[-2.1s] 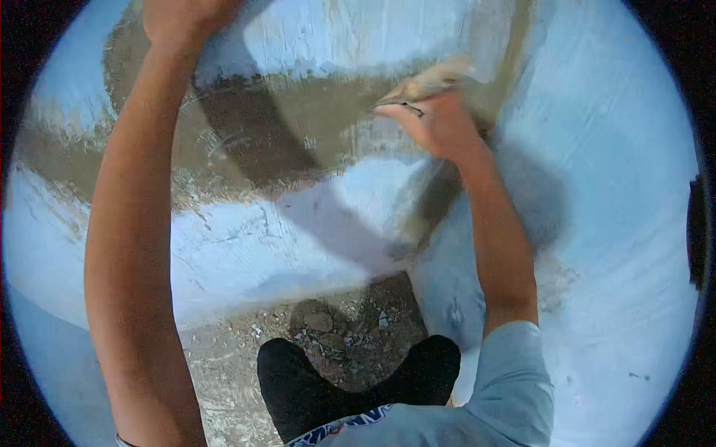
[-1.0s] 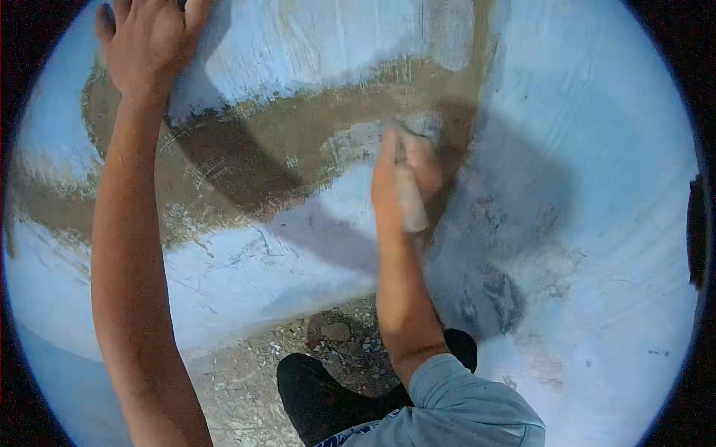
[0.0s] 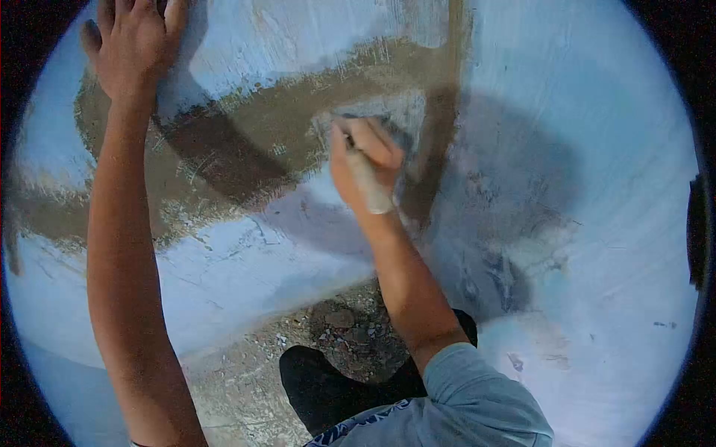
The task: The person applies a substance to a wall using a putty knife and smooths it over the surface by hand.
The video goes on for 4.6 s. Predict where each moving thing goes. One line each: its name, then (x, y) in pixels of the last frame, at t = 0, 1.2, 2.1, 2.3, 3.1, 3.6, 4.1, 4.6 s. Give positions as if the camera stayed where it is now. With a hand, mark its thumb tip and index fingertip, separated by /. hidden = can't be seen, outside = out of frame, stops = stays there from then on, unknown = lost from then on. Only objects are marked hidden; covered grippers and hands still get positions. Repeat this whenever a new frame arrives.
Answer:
putty knife with wooden handle: (357, 160) (339, 161) (333, 173) (417, 141) (381, 147) (313, 155) (381, 136) (307, 171)
right hand: (348, 125)/(349, 123) (328, 125)/(333, 120) (317, 138)/(318, 137) (381, 107)/(381, 108) (348, 117)/(354, 116) (305, 117)/(307, 108) (353, 100)/(358, 93) (296, 136)/(297, 126)

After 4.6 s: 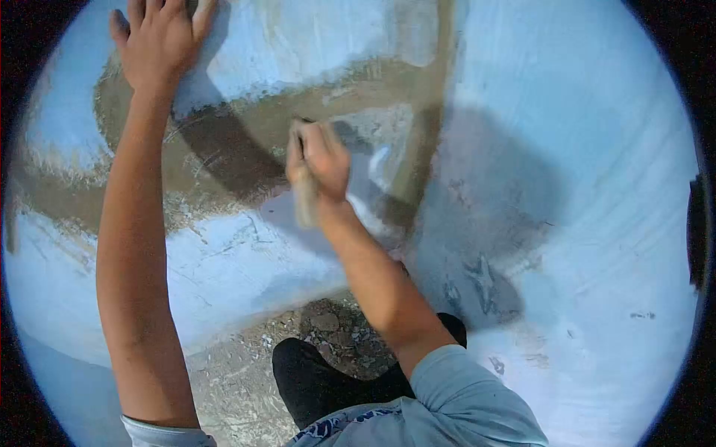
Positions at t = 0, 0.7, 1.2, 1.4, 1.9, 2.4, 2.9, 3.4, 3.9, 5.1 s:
putty knife with wooden handle: (303, 171) (388, 133) (372, 144) (441, 105) (384, 143) (434, 115) (368, 146) (417, 124) (383, 140) (447, 118)
right hand: (296, 140)/(297, 131) (373, 108)/(378, 101) (357, 110)/(359, 105) (403, 86)/(408, 85) (371, 111)/(377, 105) (409, 91)/(410, 94) (359, 111)/(364, 104) (380, 101)/(383, 106) (364, 113)/(366, 109) (423, 84)/(428, 79)

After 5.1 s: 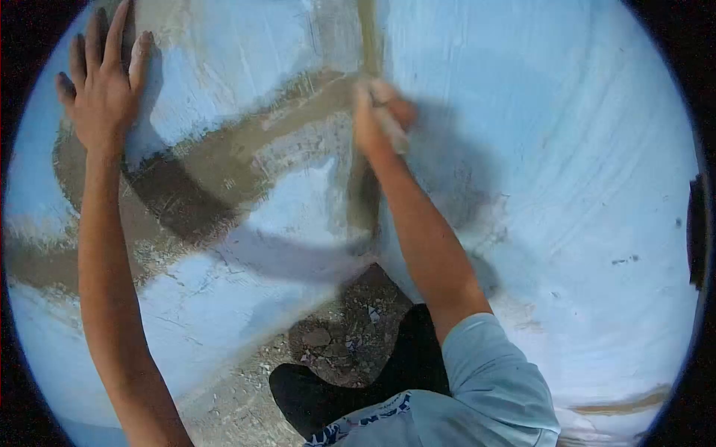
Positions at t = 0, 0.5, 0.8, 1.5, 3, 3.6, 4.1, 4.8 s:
putty knife with wooden handle: (384, 116) (365, 116) (368, 120) (390, 129) (301, 154) (357, 131) (370, 102) (299, 194)
left hand: (149, 32)/outside (148, 32)/(117, 3) unknown
right hand: (354, 88)/(359, 82) (346, 85)/(349, 83) (347, 95)/(349, 92) (348, 116)/(350, 115) (300, 127)/(306, 120) (340, 106)/(340, 101) (352, 78)/(355, 72) (291, 165)/(290, 154)

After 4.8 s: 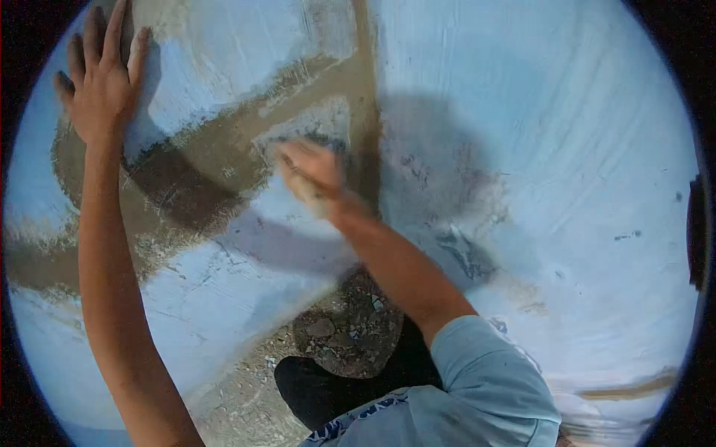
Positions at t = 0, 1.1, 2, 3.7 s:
putty knife with wooden handle: (298, 180) (259, 215) (346, 256) (297, 141)
left hand: (149, 28)/outside (135, 35)/(114, 3) (133, 36)/(111, 5) (138, 36)/(120, 4)
right hand: (289, 151)/(288, 140) (255, 172)/(248, 159) (324, 259)/(325, 253) (267, 165)/(272, 169)

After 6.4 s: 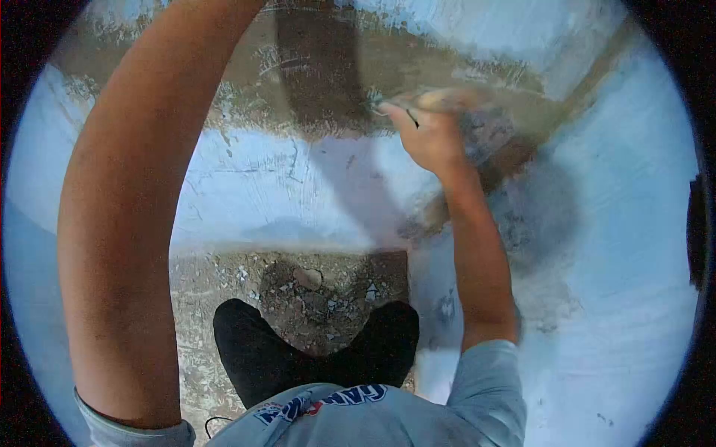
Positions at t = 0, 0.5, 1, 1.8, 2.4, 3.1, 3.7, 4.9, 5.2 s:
putty knife with wooden handle: hidden hidden hidden (346, 278) (337, 264) (382, 136) (381, 132) (370, 188) (371, 194)

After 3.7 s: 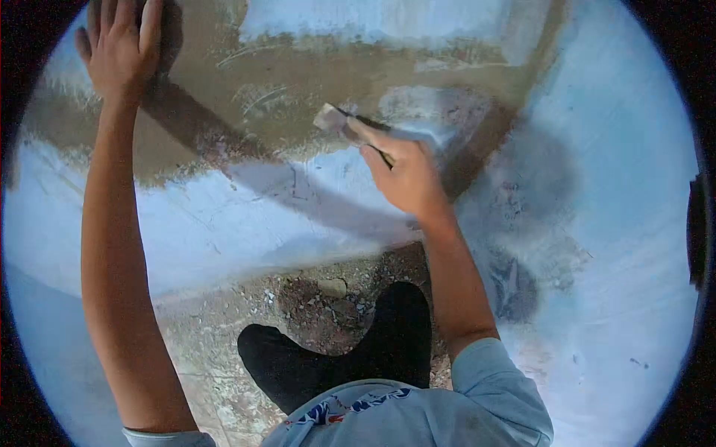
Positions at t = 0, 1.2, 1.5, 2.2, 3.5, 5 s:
putty knife with wooden handle: (364, 139) (367, 191) (370, 196) (375, 181) (388, 184) (387, 183)
right hand: (377, 153)/(366, 124) (362, 190)/(380, 164) (359, 197)/(377, 173) (362, 185)/(381, 158) (373, 185)/(390, 159) (374, 183)/(392, 158)

